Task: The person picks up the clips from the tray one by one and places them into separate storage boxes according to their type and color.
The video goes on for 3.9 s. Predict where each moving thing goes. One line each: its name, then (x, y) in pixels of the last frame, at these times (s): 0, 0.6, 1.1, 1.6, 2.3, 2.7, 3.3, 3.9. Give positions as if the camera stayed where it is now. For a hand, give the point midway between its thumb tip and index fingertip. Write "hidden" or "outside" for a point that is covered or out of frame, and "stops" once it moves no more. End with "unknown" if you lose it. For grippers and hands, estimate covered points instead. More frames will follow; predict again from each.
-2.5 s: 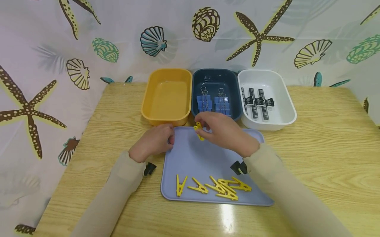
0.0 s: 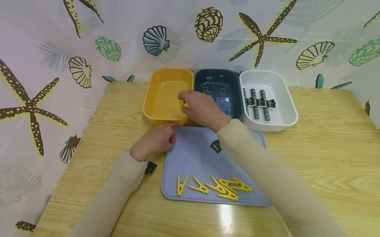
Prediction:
right hand: (182, 106) (181, 107) (181, 108) (181, 113) (183, 121) (185, 127) (184, 142) (183, 160)

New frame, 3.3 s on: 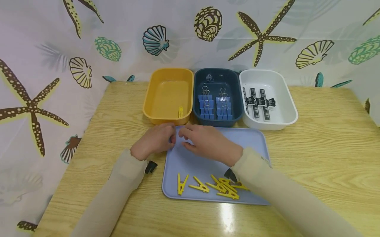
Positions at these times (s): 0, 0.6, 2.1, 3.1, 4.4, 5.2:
yellow clothespin: (181, 185) (181, 185) (179, 174) (176, 137) (168, 118) (167, 111)
right hand: (184, 141) (184, 159) (184, 168) (182, 137) (174, 118) (172, 111)

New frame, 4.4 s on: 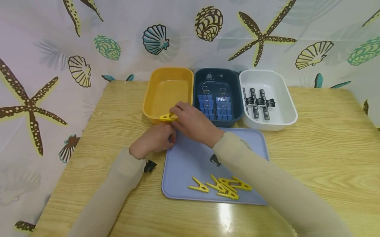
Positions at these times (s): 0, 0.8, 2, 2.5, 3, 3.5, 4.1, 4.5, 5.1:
yellow clothespin: (168, 118) (166, 110) (163, 105) hidden hidden hidden (170, 105) stops
right hand: (174, 118) (172, 111) (169, 107) (166, 107) (173, 109) (173, 104) (173, 108) (173, 112) (167, 115)

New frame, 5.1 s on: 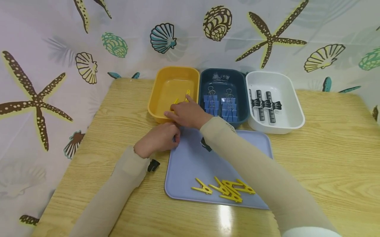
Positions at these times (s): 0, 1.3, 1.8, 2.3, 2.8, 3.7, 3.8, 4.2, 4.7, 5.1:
right hand: (172, 115) (181, 123) (185, 124) (190, 127) (197, 138) (210, 160) (211, 164) (216, 172) (220, 184) (223, 188)

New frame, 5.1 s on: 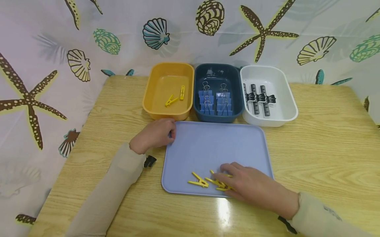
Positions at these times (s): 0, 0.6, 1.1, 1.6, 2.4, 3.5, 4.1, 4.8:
bunch of yellow clothespins: (220, 182) (218, 179) (217, 175) (216, 173) (212, 158) (198, 135) (183, 122) (173, 105)
right hand: (218, 181) (216, 181) (216, 178) (216, 173) (214, 160) (199, 138) (185, 125) (174, 111)

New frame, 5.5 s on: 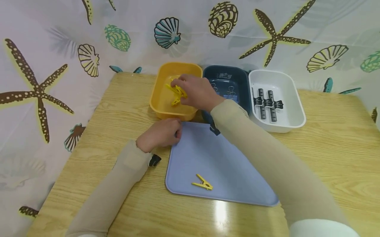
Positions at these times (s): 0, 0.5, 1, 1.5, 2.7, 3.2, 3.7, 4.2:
right hand: (177, 95) (182, 85) (186, 87) (189, 90) (191, 114) (198, 139) (200, 174) (201, 175)

